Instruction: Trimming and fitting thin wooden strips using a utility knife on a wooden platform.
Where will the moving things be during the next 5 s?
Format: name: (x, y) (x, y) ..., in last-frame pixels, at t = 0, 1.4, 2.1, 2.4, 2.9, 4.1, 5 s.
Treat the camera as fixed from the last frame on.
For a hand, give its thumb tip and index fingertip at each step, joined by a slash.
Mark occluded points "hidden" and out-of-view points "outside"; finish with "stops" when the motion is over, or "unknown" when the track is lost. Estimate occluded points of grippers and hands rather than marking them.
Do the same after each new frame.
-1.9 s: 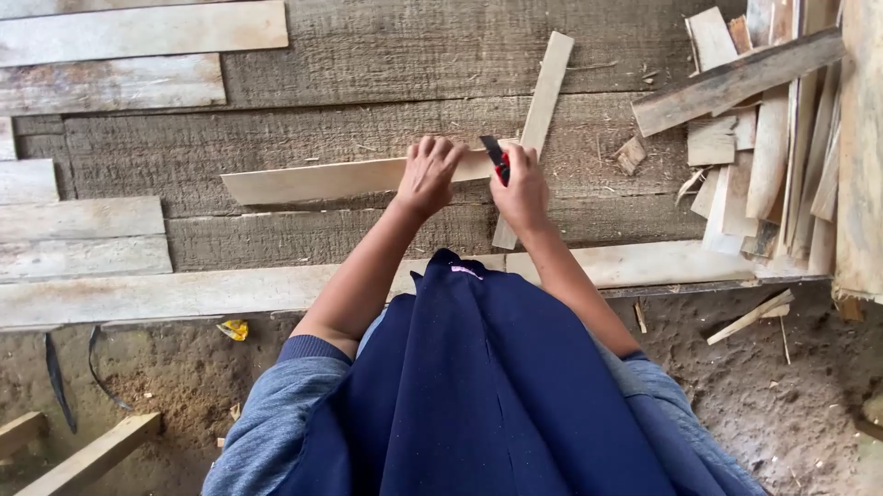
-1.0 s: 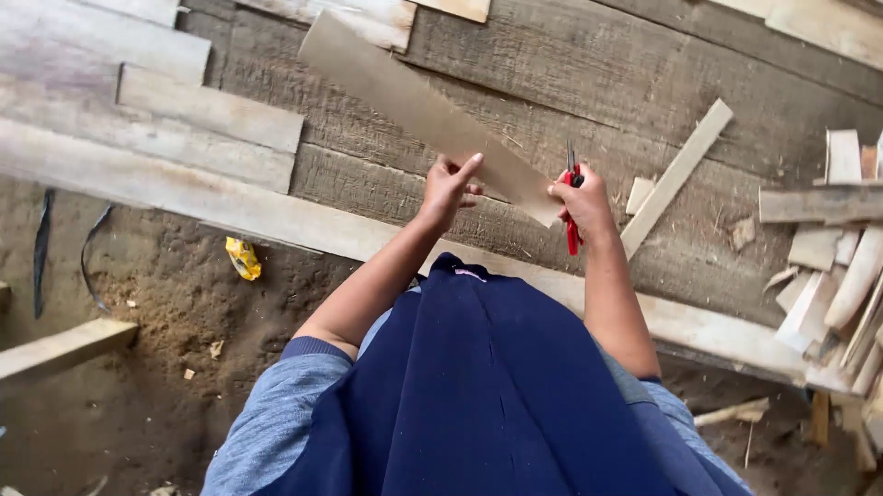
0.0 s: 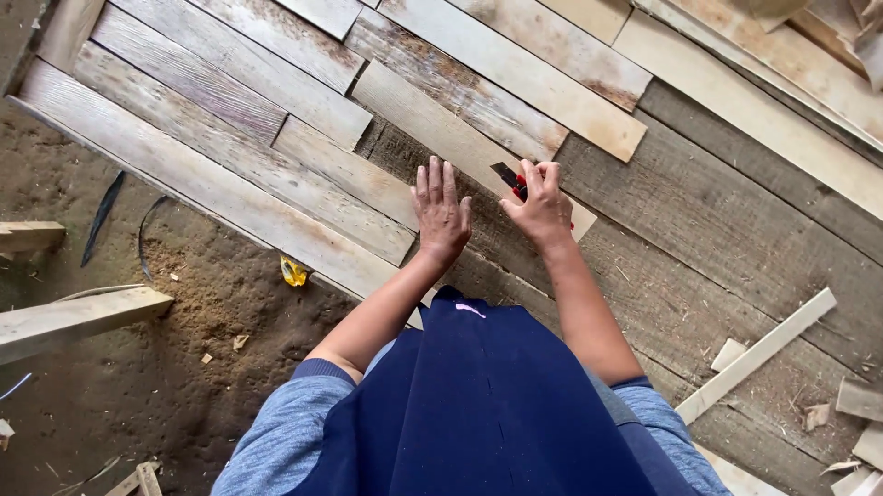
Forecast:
red utility knife: (519, 185) (561, 204) (580, 222) (579, 222) (582, 225) stops
plain beige wooden strip: (469, 150) (451, 141) (460, 148) stops
left hand: (466, 199)/(448, 163) (480, 195)/(459, 158) (482, 198)/(466, 161) (482, 199)/(466, 161) (498, 188)/(492, 150) (505, 196)/(502, 155) (502, 192)/(500, 154)
right hand: (505, 203)/(524, 160) (543, 207)/(571, 184) (550, 227)/(583, 211) (552, 228)/(582, 211) (555, 230)/(587, 212) (554, 230)/(587, 211) (558, 235)/(592, 215)

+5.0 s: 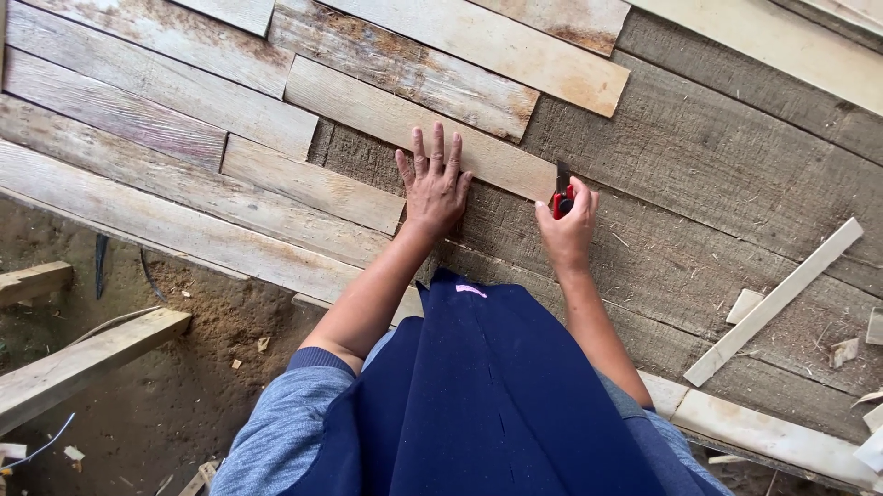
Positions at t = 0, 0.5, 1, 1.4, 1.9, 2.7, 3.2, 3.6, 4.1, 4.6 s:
red utility knife: (561, 197) (541, 221) (576, 275) (658, 306) (693, 300) (755, 335) (847, 402) (873, 441) outside outside
plain beige wooden strip: (421, 131) (396, 103) stops
narrow pale wooden strip: (774, 302) (774, 302) (774, 302) (754, 296) (766, 273) (840, 300) outside (857, 363) stops
left hand: (468, 172)/(457, 133) (512, 243)/(519, 217) (552, 287)/(560, 272) (579, 320)/(589, 306) (631, 315)/(632, 312) (675, 345)/(691, 320) (782, 394)/(793, 386) (870, 481)/outside outside (855, 458)/outside
right hand: (535, 207)/(567, 180) (525, 231)/(541, 217) (568, 277)/(577, 275) (641, 304)/(670, 308) (689, 307)/(700, 305) (748, 339)/(749, 343) (837, 402)/(853, 403) (858, 439)/(869, 446) outside outside

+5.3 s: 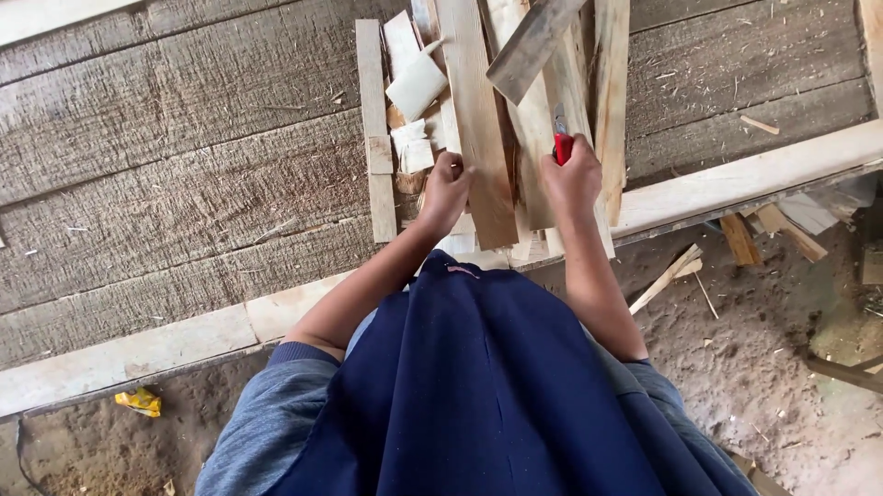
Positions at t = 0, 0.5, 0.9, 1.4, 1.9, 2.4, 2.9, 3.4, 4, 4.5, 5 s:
red utility knife: (563, 146) (506, 148) (494, 130) (488, 102) (561, 134) (398, 123) (335, 151) (367, 133) (355, 125) (341, 117) (355, 114)
pale strip with orange-brown stain: hidden hidden hidden hidden (509, 45) (257, 119) (243, 116) (248, 140) (248, 148) (238, 149) (247, 146)
long cream wooden strip: (476, 117) (464, 107) (425, 101) (441, 93) (464, 96) (499, 48) stops
long gray-streaked pale strip: (574, 117) (545, 56) stops
left hand: (473, 169)/(467, 164) (461, 170)/(456, 163) (415, 159)/(415, 149) (427, 160)/(422, 147) (443, 164)/(428, 147) (314, 157)/(307, 148) (318, 158)/(323, 154) (298, 148)/(311, 153) (309, 152)/(315, 158) (310, 158)/(306, 131) (313, 157)/(310, 127)
right hand: (552, 162)/(569, 141) (481, 160)/(496, 149) (479, 143)/(502, 118) (483, 102)/(492, 88) (547, 113)/(560, 97) (372, 126)/(385, 125) (338, 166)/(327, 136) (338, 127)/(361, 129) (332, 133)/(348, 129) (326, 130)/(338, 122) (338, 125)/(348, 118)

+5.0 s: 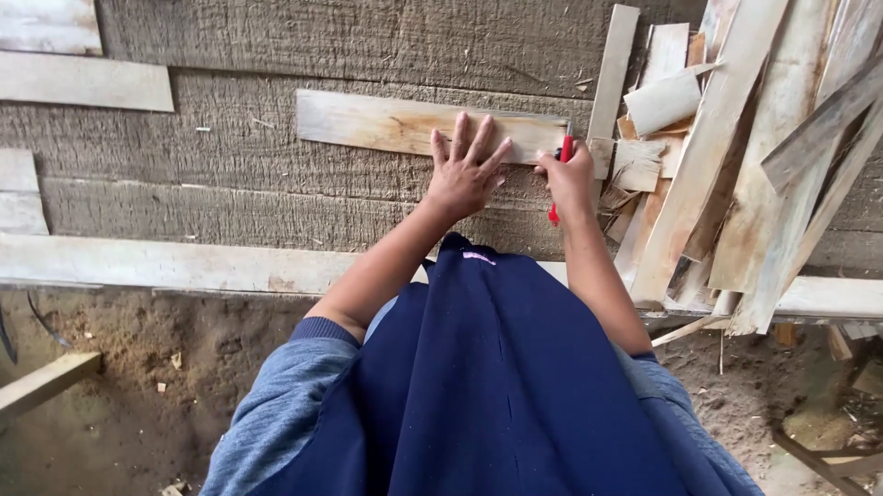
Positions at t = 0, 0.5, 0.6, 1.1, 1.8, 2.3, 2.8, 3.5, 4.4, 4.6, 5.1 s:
red utility knife: (566, 154) (572, 157) (572, 157) (514, 149) (256, 184) (152, 188) (159, 192) (158, 193) (159, 192) stops
pale strip with orange-brown stain: (433, 130) (437, 132) (432, 132) (404, 140) (135, 164) (32, 159) (47, 163) (44, 161) stops
left hand: (501, 175)/(510, 142) (502, 183)/(510, 145) (498, 179)/(507, 145) (441, 158)/(448, 107) (203, 190)/(176, 160) (119, 201)/(82, 174) (128, 196)/(83, 173) (127, 195)/(80, 174) (120, 195)/(73, 174) (119, 194)/(71, 174) (114, 197)/(64, 175)
right hand: (543, 156)/(554, 153) (550, 154)/(562, 154) (550, 159)/(560, 159) (503, 154)/(517, 116) (255, 200)/(248, 170) (155, 201)/(142, 173) (161, 198)/(147, 174) (156, 199)/(143, 174) (156, 198)/(144, 168) (159, 196)/(146, 167) (166, 193)/(148, 166)

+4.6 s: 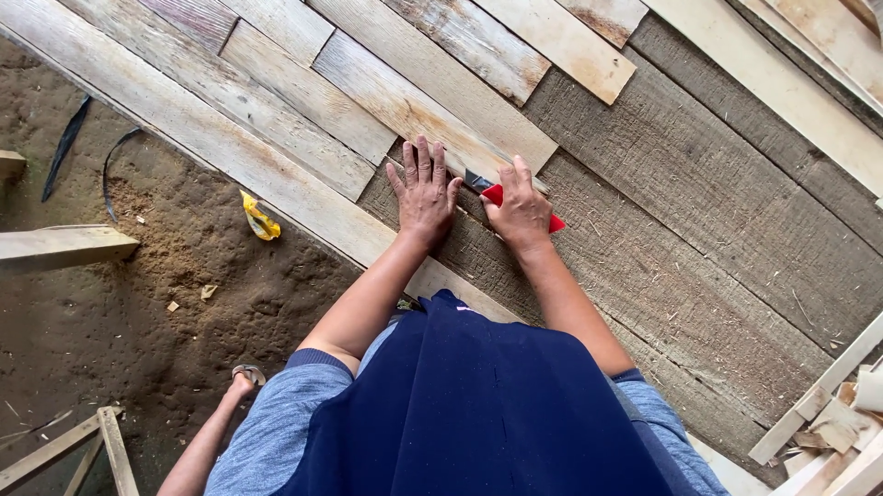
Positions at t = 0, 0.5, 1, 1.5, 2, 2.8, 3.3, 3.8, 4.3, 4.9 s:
red utility knife: (494, 194) (499, 197) (540, 218) (675, 279) (744, 368) (766, 374) (680, 318) (673, 312) (692, 307) (754, 324)
narrow pale wooden strip: (825, 386) (825, 386) (825, 386) (825, 386) (810, 343) (847, 338) (757, 284) (754, 279) (752, 280) (741, 282)
pale strip with orange-brown stain: (424, 117) (430, 119) (469, 148) (622, 212) (663, 239) (680, 269) (674, 278) (673, 272) stops
small rectangular wood offcut: (813, 401) (813, 401) (813, 401) (813, 401) (813, 401) (821, 358) (723, 291) (723, 291) (726, 291) (784, 302)
left hand: (461, 178)/(438, 143) (454, 177)/(437, 142) (474, 154)/(479, 123) (595, 207)/(591, 199) (651, 246)/(642, 230) (675, 285)/(699, 253) (679, 273)/(700, 248) (680, 270)/(698, 245) (667, 264)/(688, 245) (670, 288)/(691, 242)
right hand: (485, 196)/(500, 171) (494, 197)/(507, 173) (530, 217)/(546, 197) (669, 273)/(701, 261) (728, 370)/(753, 371) (752, 376)/(779, 369) (671, 318)/(705, 304) (665, 321)/(699, 295) (676, 296)/(715, 289) (740, 321)/(751, 320)

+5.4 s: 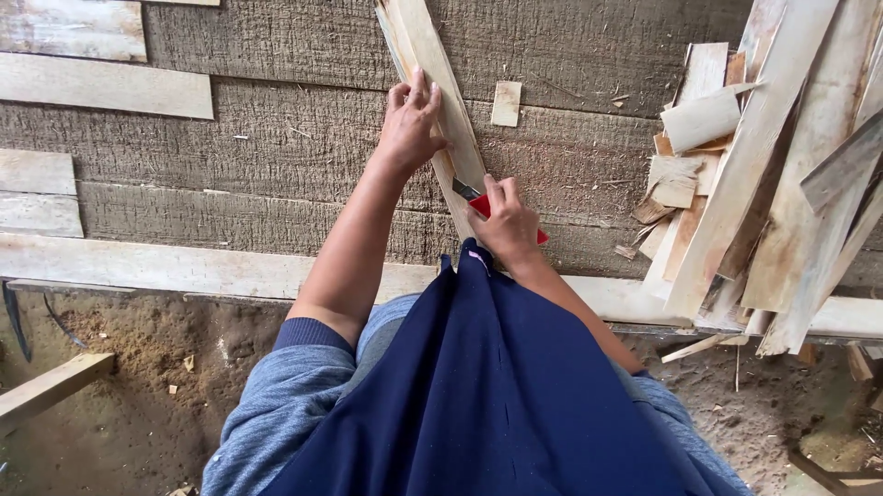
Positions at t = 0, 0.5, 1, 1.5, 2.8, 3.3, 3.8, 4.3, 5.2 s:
red utility knife: (481, 204) (479, 204) (478, 205) (479, 206) (498, 193) (494, 99) (423, 18) (421, 14) (454, 114)
narrow pale wooden strip: (451, 107) (451, 107) (451, 109) (448, 112) (449, 111) (446, 97) (436, 113) (432, 106) (435, 114)
left hand: (447, 146)/(437, 82) (452, 146)/(438, 83) (449, 149)/(439, 79) (448, 148)/(435, 81) (451, 151)/(437, 77) (457, 155)/(438, 65) (454, 179)/(428, 89) stops
right hand: (469, 204)/(489, 174) (469, 206)/(487, 174) (469, 206)/(487, 175) (468, 208)/(484, 176) (487, 204)/(492, 181) (495, 118)/(498, 96) (430, 48)/(430, 5) (431, 40)/outside (458, 140)/(461, 102)

